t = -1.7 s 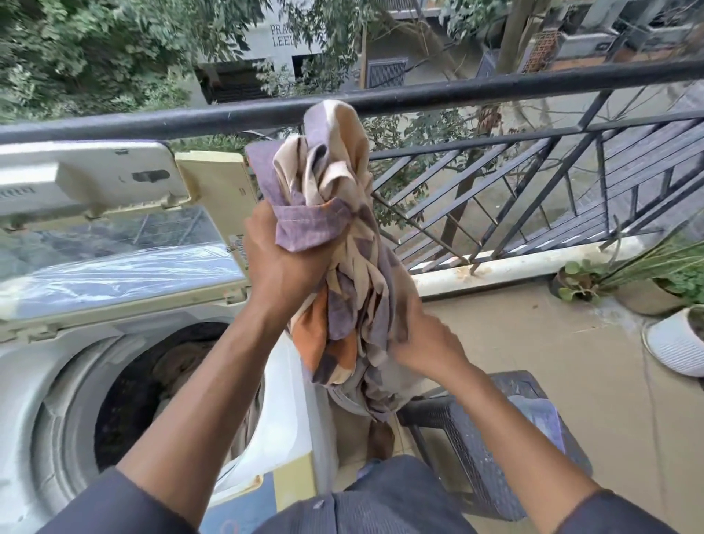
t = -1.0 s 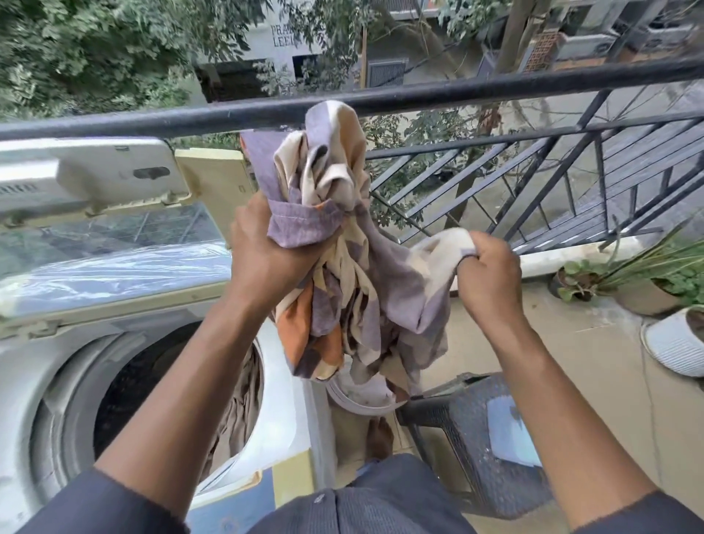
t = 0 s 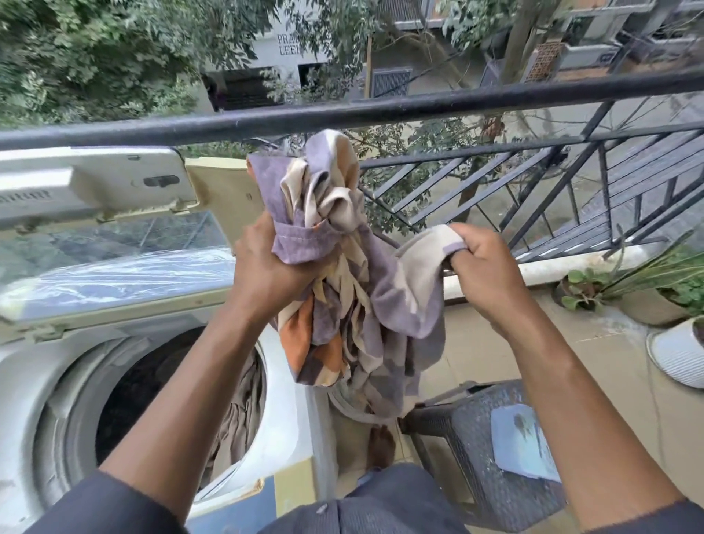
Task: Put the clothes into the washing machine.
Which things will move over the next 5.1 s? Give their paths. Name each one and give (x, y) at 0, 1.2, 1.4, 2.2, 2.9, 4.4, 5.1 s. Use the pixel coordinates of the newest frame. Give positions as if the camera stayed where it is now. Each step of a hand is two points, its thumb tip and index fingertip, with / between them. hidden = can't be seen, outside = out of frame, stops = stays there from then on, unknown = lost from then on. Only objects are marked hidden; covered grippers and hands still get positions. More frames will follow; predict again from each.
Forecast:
purple, orange and beige patterned sheet: (343, 264) (343, 244) (352, 265) (359, 265) (357, 266) (375, 271) (374, 247)
left hand: (340, 238)/(317, 215) (346, 204)/(331, 185) (344, 223)/(318, 206) (352, 234)/(333, 222) (346, 230)/(336, 227) (395, 280)/(359, 260) (356, 230)/(347, 210)
right hand: (455, 258)/(432, 254) (421, 333)/(432, 340) (465, 265)/(450, 266) (434, 220)/(410, 217) (425, 272)/(413, 230) (391, 261)/(392, 265) (425, 343)/(416, 362)

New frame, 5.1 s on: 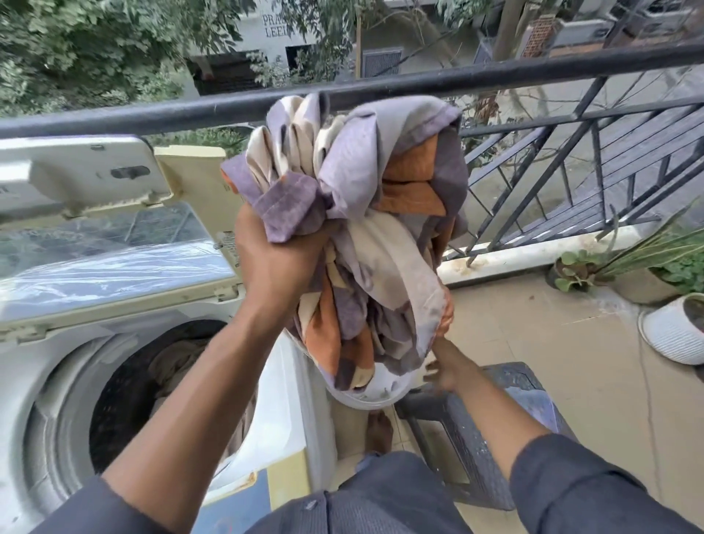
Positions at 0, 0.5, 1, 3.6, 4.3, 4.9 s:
purple, orange and beige patterned sheet: (357, 237) (366, 255) (373, 269) (374, 281) (383, 258) (374, 281)

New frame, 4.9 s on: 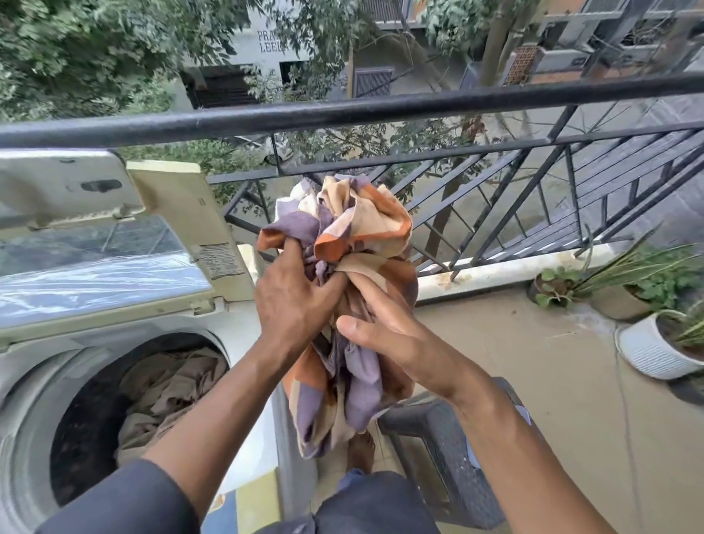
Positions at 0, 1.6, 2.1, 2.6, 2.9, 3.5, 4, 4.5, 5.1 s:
purple, orange and beige patterned sheet: (347, 297) hidden (183, 368) (104, 387) (125, 429) (157, 417) (152, 415) (145, 408) (145, 408)

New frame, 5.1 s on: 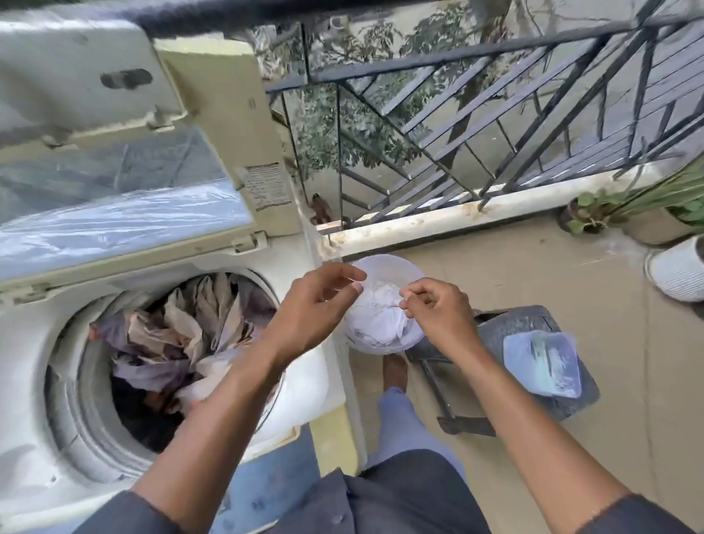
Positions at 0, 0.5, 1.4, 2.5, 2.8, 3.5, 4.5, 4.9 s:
white cloth: (377, 313) (377, 313) (380, 300) (446, 212) (417, 229) (317, 249) (203, 350) (254, 365)
left hand: (360, 282)/(368, 278) (397, 300)/(393, 308) (371, 312)/(367, 311) (398, 228)/(400, 236) (393, 178)/(400, 185) (160, 244)/(184, 219) (176, 397)/(184, 355) (245, 408)/(245, 409)
right hand: (408, 295)/(401, 297) (413, 304)/(409, 308) (382, 315)/(390, 314) (509, 165)/(515, 148) (513, 206)/(530, 178) (388, 253)/(367, 237) (227, 349)/(181, 333) (256, 392)/(274, 370)

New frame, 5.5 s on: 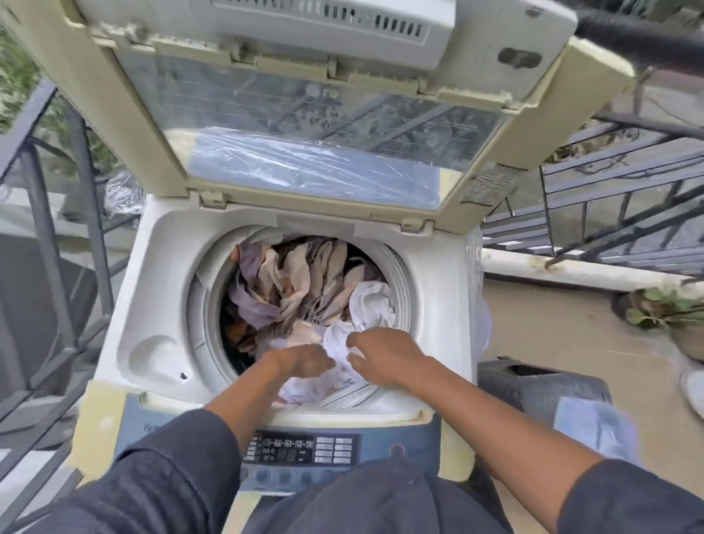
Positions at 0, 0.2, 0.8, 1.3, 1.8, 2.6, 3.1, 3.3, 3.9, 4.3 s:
white cloth: (343, 350) (333, 361) stops
white cloth: (429, 328) (429, 328) (429, 328) (429, 328) (429, 328) (431, 314) (499, 284) (529, 277) (690, 240) (560, 298)
left hand: (327, 360)/(328, 369) (342, 341)/(342, 342) (461, 313)/(478, 311) (544, 299)/(548, 302) (462, 329)/(461, 331) (428, 322)/(428, 322) (484, 318)/(463, 297) (505, 300)/(497, 268) (673, 231)/(687, 226) (597, 229)/(669, 236)
right hand: (352, 352)/(353, 345) (371, 340)/(364, 334) (531, 325)/(524, 319) (561, 309)/(548, 307) (470, 329)/(463, 328) (424, 325)/(428, 327) (496, 304)/(501, 302) (556, 288)/(560, 288) (568, 322)/(582, 285) (619, 294)/(605, 295)

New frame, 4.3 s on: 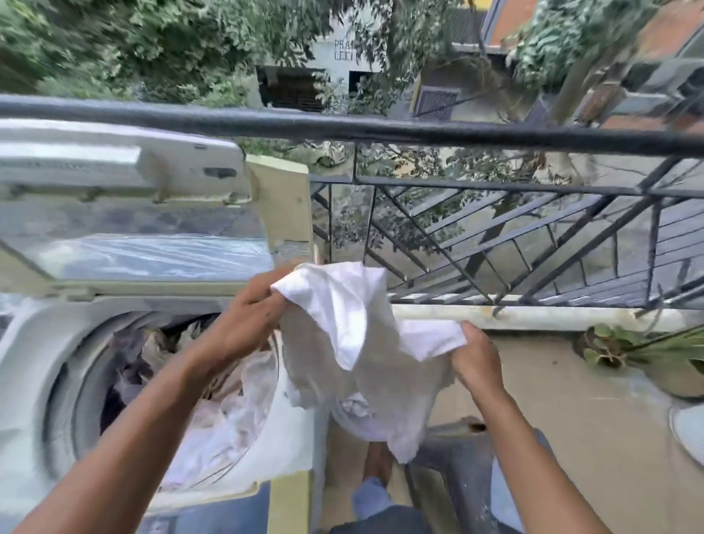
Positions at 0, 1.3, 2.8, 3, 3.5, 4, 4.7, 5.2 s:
white cloth: (357, 347) (122, 358) (192, 352) (200, 354) (215, 350) (224, 352) stops
left hand: (322, 284)/(342, 284) (56, 341)/(97, 334) (175, 367)/(162, 358) (180, 382)/(161, 369) (190, 391)/(176, 376) (192, 376)/(200, 371) (357, 339)/(364, 335) (397, 374)/(390, 380)
right hand: (450, 336)/(443, 338) (222, 359)/(224, 329) (198, 395)/(195, 353) (207, 407)/(201, 368) (207, 375)/(236, 370) (219, 371)/(220, 365) (393, 348)/(388, 342) (408, 378)/(404, 377)

